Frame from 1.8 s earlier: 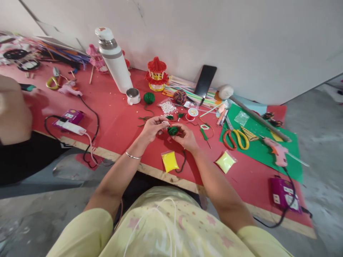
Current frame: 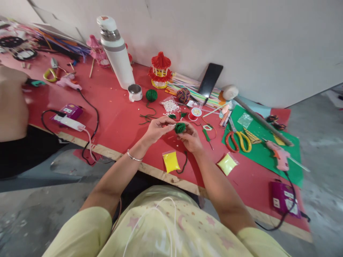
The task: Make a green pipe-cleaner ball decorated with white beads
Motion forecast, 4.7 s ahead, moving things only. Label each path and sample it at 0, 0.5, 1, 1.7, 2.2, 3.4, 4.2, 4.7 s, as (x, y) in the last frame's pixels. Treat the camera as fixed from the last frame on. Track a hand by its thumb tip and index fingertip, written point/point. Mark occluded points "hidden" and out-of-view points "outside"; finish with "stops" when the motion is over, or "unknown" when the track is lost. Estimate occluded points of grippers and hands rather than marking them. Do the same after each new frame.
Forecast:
right hand: (178, 135)/(180, 124) (184, 133)/(179, 122) (182, 133)/(180, 121) (178, 136)/(177, 126) (181, 133)/(179, 126) (184, 128)/(181, 126) (179, 135)/(181, 125) (179, 133)/(179, 129)

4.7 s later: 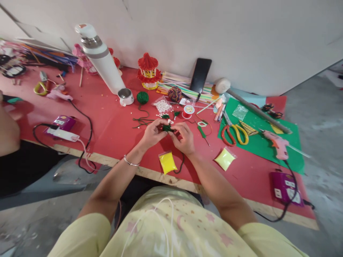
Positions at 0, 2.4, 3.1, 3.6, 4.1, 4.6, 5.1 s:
green pipe-cleaner ball with white bead loop: (167, 128) (179, 128) (171, 126) (173, 127) (171, 126) (174, 127) (175, 127)
left hand: (169, 132)/(167, 125) (179, 131)/(178, 124) (170, 131)/(173, 122) (173, 128)/(171, 122) stops

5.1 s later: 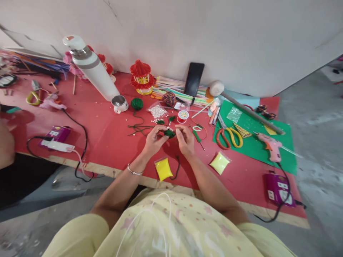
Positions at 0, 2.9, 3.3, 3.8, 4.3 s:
thin dark green cord: (140, 127) (140, 127) (150, 128) (146, 127) (147, 128)
left hand: (168, 137)/(167, 131) (171, 140)/(169, 136) (157, 131)/(156, 127) (145, 127)/(146, 128) (138, 125)/(143, 123)
right hand: (177, 131)/(174, 128) (160, 131)/(153, 130) (173, 135)/(170, 133) (169, 120)/(166, 118) (159, 123)/(159, 123)

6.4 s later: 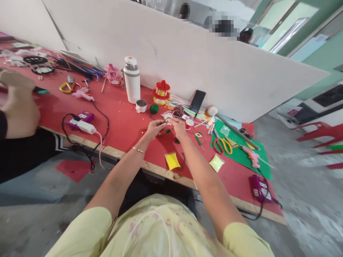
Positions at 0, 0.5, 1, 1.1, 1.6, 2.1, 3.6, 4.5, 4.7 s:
thin dark green cord: (163, 124) (168, 124) (175, 123) (176, 123) (181, 120) (178, 119) (173, 123) (181, 124) (181, 124)
left hand: (168, 123)/(167, 124) (163, 124)/(161, 118) (175, 123)/(171, 126) (174, 125)/(171, 127) (178, 122)/(176, 121) (176, 120)/(175, 123) (173, 124)/(174, 124) (181, 123)/(179, 128) (181, 125)/(179, 125)
right hand: (169, 119)/(168, 118) (176, 116)/(173, 116) (181, 114)/(173, 117) (181, 115)/(175, 117) (182, 112)/(177, 115) (191, 113)/(188, 115) (184, 124)/(180, 122) (183, 127)/(179, 126) (187, 128)/(186, 121)

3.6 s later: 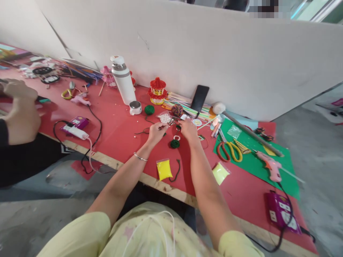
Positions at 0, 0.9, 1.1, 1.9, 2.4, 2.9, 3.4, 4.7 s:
thin dark green cord: (164, 126) (171, 129) (171, 129) (172, 129) (171, 128) (172, 128) (172, 130) (166, 128)
left hand: (167, 127)/(168, 127) (173, 126)/(173, 132) (173, 128)/(173, 128) (174, 131)/(174, 125) (172, 129)/(172, 128) (174, 131)/(174, 125) (173, 131)/(174, 130) (170, 130)/(167, 130)
right hand: (181, 125)/(178, 124) (177, 131)/(173, 129) (181, 132)/(180, 123) (177, 129)/(175, 129) (177, 129)/(179, 128) (178, 129)/(177, 127) (177, 130)/(176, 128) (183, 129)/(185, 125)

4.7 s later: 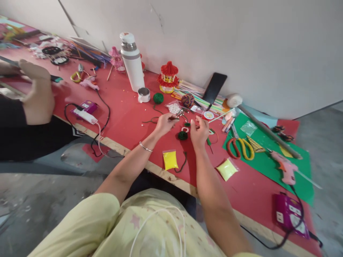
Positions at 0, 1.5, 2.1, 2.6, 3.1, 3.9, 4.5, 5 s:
green pipe-cleaner ball with white bead loop: (182, 135) (182, 135) (182, 135) (182, 135) (183, 134) (182, 124) (184, 122) (180, 118)
left hand: (179, 120)/(176, 121) (180, 116)/(177, 117) (177, 113)/(174, 114) (179, 116)/(177, 115) (179, 118)/(176, 117) (179, 119)/(177, 117) (181, 118)/(180, 117) (179, 117)/(176, 115)
right hand: (193, 120)/(195, 117) (191, 121)/(190, 117) (192, 125)/(191, 125) (186, 124)/(186, 124) (180, 135)/(182, 126) (180, 128)/(184, 117) (181, 125)/(186, 115) (180, 127)/(190, 112)

